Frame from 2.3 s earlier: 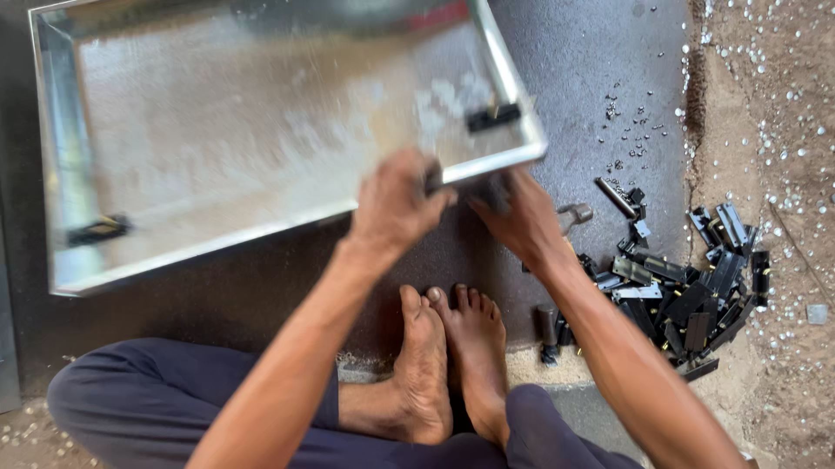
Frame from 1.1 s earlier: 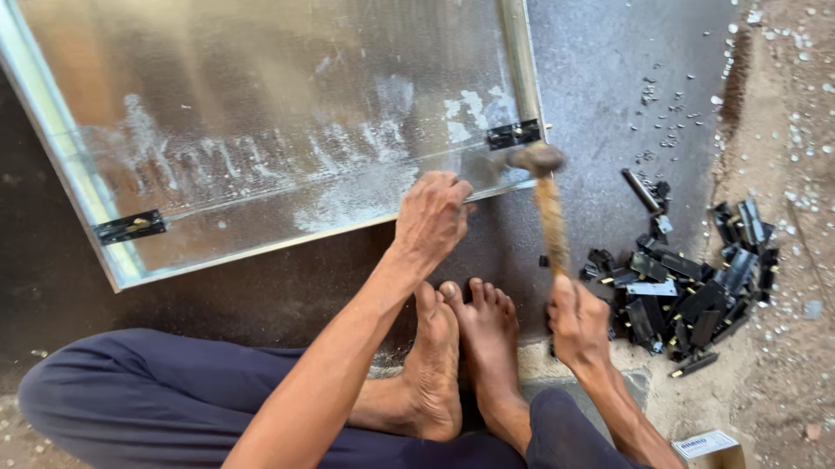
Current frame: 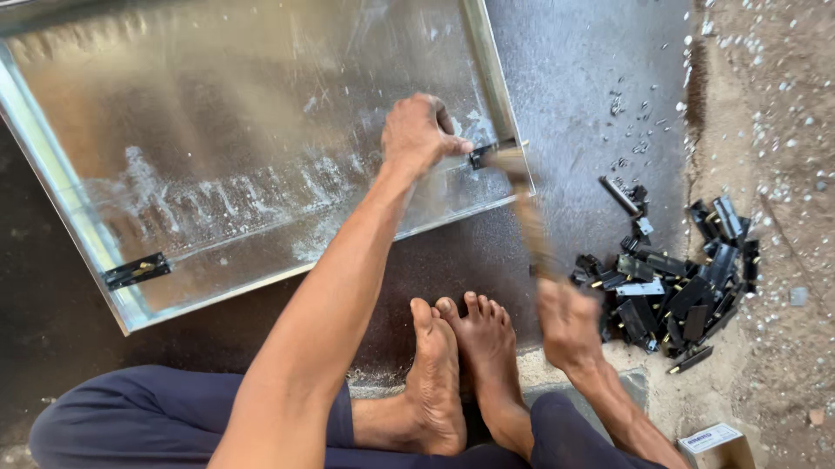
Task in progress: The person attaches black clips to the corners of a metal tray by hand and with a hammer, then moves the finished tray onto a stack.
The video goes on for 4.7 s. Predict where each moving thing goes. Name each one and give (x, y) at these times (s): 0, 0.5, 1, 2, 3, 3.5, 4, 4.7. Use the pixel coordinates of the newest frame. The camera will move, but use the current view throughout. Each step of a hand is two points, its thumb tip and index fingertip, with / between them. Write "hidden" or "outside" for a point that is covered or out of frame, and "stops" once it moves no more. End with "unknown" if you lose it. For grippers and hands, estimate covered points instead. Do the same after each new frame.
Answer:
metal tray with smeared white marks: (261, 137) (250, 137) (278, 144) (192, 373) outside outside outside hidden
metal tray with a row of white spots: hidden hidden outside outside outside outside outside (278, 193)
wooden-handled ball-peen hammer: (532, 228) (516, 236) (563, 259) hidden hidden (555, 316) stops
left hand: (470, 153)/(448, 137) (449, 150)/(443, 124) (462, 168)/(450, 146) (280, 371)/(276, 349) outside outside (231, 15)/outside (328, 331)/(303, 330)
right hand: (549, 287)/(546, 313) (539, 291)/(534, 317) (460, 319)/(483, 306) (445, 344)/(439, 328) (277, 408)/(261, 388) (373, 332)/(369, 316) (457, 303)/(457, 291) (694, 283)/(718, 271)

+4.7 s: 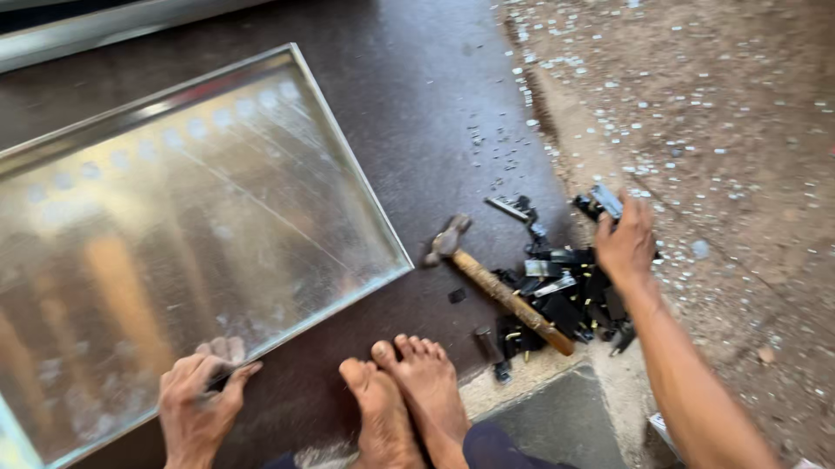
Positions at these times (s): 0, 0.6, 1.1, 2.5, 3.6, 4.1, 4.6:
metal tray with a row of white spots: (176, 254) (163, 298) stops
wooden-handled ball-peen hammer: (496, 287) (496, 287) (496, 287) (496, 287) (480, 289) (472, 335) (457, 239)
black latch clip with brass pin: (605, 201) (352, 326) (263, 331) (261, 108) (272, 106) (278, 129) (266, 129)
small thin metal spike: (219, 380) hidden hidden (282, 167) (287, 163) (295, 176) (292, 171)
left hand: (257, 369)/(230, 375) (379, 310)/(368, 276) (296, 323)/(280, 302) (305, 160)/(298, 153) (319, 151)/(302, 161) (321, 175)/(307, 167) (318, 168)/(307, 166)
right hand: (603, 216)/(619, 198) (423, 264)/(416, 245) (427, 313)/(423, 295) (339, 138)/(336, 132) (465, 297)/(486, 272) (459, 347)/(485, 342) (455, 277)/(456, 273)

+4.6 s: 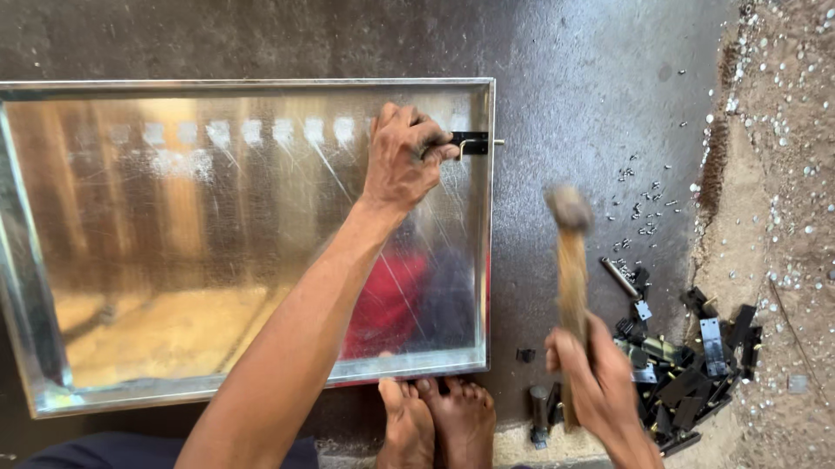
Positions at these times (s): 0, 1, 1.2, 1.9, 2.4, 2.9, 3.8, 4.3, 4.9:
wooden-handled ball-peen hammer: (573, 289) (637, 230) (712, 256) (745, 288) (639, 296) (712, 247) (659, 271) (624, 310) (628, 279)
black latch clip with brass pin: (466, 143) (503, 176) stops
long slim steel punch: (618, 278) (618, 278) (618, 278) (530, 203) (448, 134) (481, 119) (521, 171) (629, 270) (629, 270)
short thick steel punch: (539, 406) (539, 406) (539, 406) (539, 406) (539, 406) (539, 406) (539, 406) (519, 286) (489, 110)
left hand: (460, 155)/(448, 147) (450, 150)/(445, 125) (565, 256)/(580, 241) (593, 293)/(583, 268) (470, 156)/(473, 133) (487, 130)/(490, 114) (495, 206)/(511, 198) (562, 356)/(584, 338) (483, 127)/(487, 95)
right hand: (569, 351)/(564, 334) (621, 288)/(606, 309) (669, 309)/(640, 324) (692, 338)/(661, 349) (622, 344)/(604, 364) (673, 311)/(638, 316) (633, 314)/(623, 344) (607, 334)/(601, 364) (619, 318)/(600, 347)

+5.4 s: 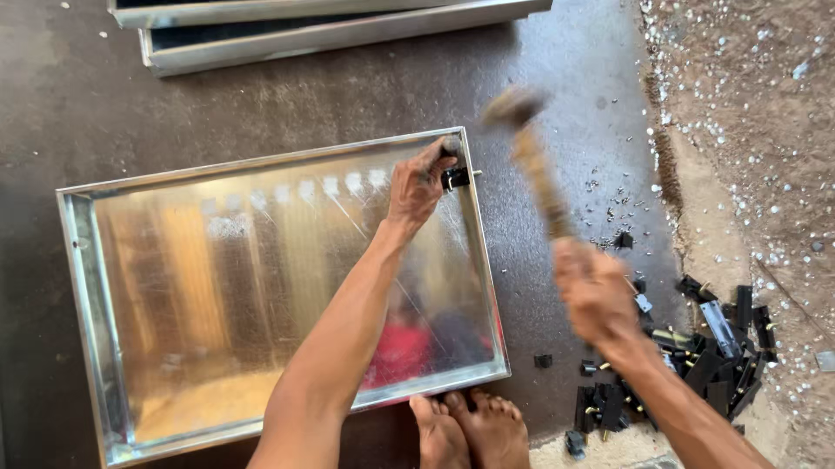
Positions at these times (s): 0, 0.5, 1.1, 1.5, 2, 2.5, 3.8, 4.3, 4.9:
metal tray with a row of white spots: (290, 293) (290, 293) (290, 293) (299, 278) (263, 242) (296, 287) (309, 285) (298, 288) (301, 286)
wooden-handled ball-peen hammer: (543, 189) (566, 309) (689, 419) (689, 419) (689, 419) (594, 395) (491, 215) (469, 214) (573, 156)
black latch clip with brass pin: (455, 179) (455, 179) (463, 173) (449, 172) (437, 110) (437, 163) (457, 155) (446, 153) (436, 152)
short thick steel punch: (450, 145) (435, 156) (490, 212) (524, 246) (564, 287) stops
left hand: (451, 155)/(447, 131) (441, 157)/(445, 153) (449, 187)/(448, 163) (400, 370)/(380, 360) (308, 324)/(318, 333) (393, 394)/(384, 393) (439, 161)/(407, 123) (436, 164)/(402, 122) (435, 163)/(406, 96)
right hand: (566, 243)/(562, 276) (582, 345)/(589, 358) (517, 278)/(519, 258) (544, 277)/(545, 269) (439, 195)/(437, 187) (581, 371)/(611, 342) (537, 288)/(536, 322) (523, 285)/(520, 315) (584, 266)/(562, 276)

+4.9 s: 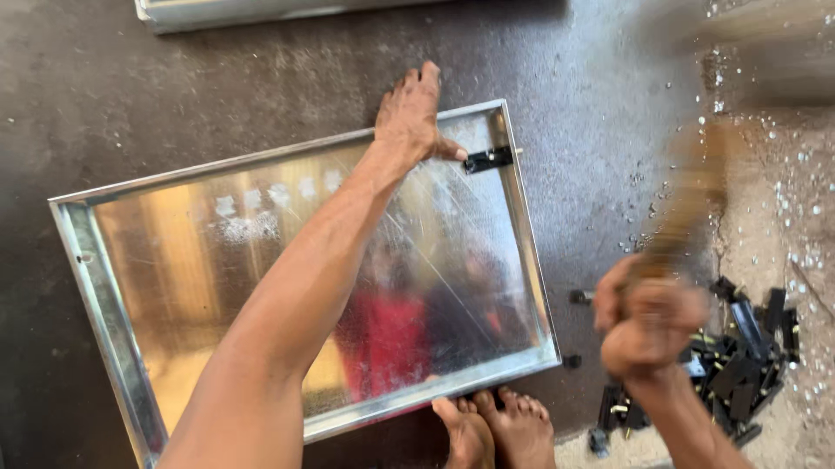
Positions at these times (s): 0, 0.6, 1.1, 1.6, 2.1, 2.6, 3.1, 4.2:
metal tray with a row of white spots: (313, 284) (313, 284) (313, 284) (344, 261) outside (314, 239) (262, 257) (262, 257)
wooden-handled ball-peen hammer: (685, 195) (520, 249) (590, 185) (598, 218) stops
black latch clip with brass pin: (488, 160) (488, 160) (488, 160) (522, 234) (308, 331) (161, 397) (95, 396) (95, 396)
black latch clip with brass pin: hidden hidden hidden hidden hidden hidden (661, 335) (440, 270)
small thin metal spike: hidden hidden hidden hidden hidden (389, 354) (442, 340) hidden
left hand: (460, 159)/(432, 82) (459, 161)/(427, 84) (470, 140)/(438, 99) (471, 413)/(454, 382) outside (411, 349)/(394, 347) (469, 336)/(462, 323) (423, 277)/(430, 272)
right hand: (635, 289)/(604, 294) (540, 290)/(543, 316) (594, 222)/(613, 234) (556, 325)/(565, 302) (513, 388)/(540, 380) (489, 357)/(487, 345) (653, 344)/(661, 327) (535, 258)/(533, 253)

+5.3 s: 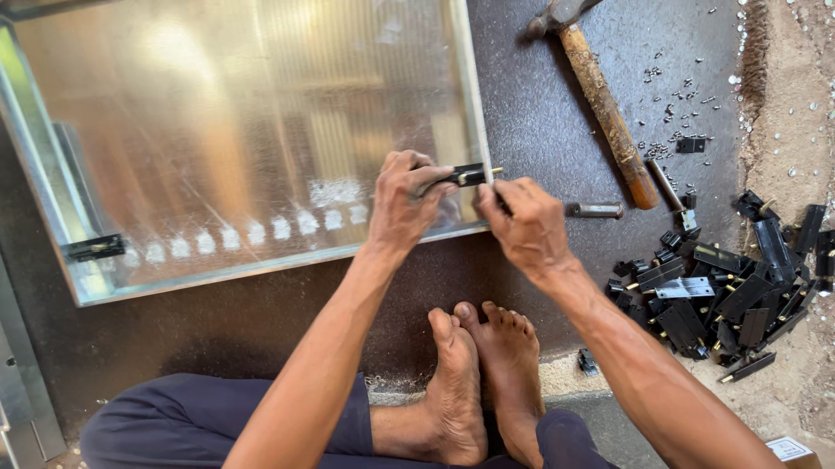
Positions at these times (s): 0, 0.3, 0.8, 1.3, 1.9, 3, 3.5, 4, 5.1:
wooden-handled ball-peen hammer: (600, 102) (600, 102) (603, 115) (531, 217) (602, 302) (581, 299) (597, 228) (613, 266) outside
black latch clip with brass pin: (467, 175) (485, 171) (476, 170) (480, 174) (490, 180) stops
long slim steel punch: (665, 186) (665, 186) (665, 186) (665, 186) (665, 186) (490, 149) (498, 150) (467, 131) (611, 304)
short thick steel punch: (595, 210) (595, 210) (595, 210) (595, 210) (595, 210) (595, 210) (595, 210) (595, 210) (496, 149)
small thin metal spike: (434, 182) (450, 180) (443, 178) (453, 177) hidden hidden hidden hidden hidden
left hand: (453, 188)/(450, 168) (470, 185)/(468, 163) (465, 181)/(462, 168) (464, 179)/(462, 173) (475, 187)/(487, 166) (490, 155)/(496, 142) (485, 155)/(497, 142) (475, 142)/(485, 140) (481, 157)/(493, 138)
right hand: (482, 194)/(489, 188) (514, 184)/(527, 179) (620, 195)/(617, 211) (550, 271)/(558, 289) (617, 360)/(613, 362) (604, 355)/(604, 383) (606, 293)/(595, 307) (630, 319)/(621, 341) (761, 304)/(710, 303)

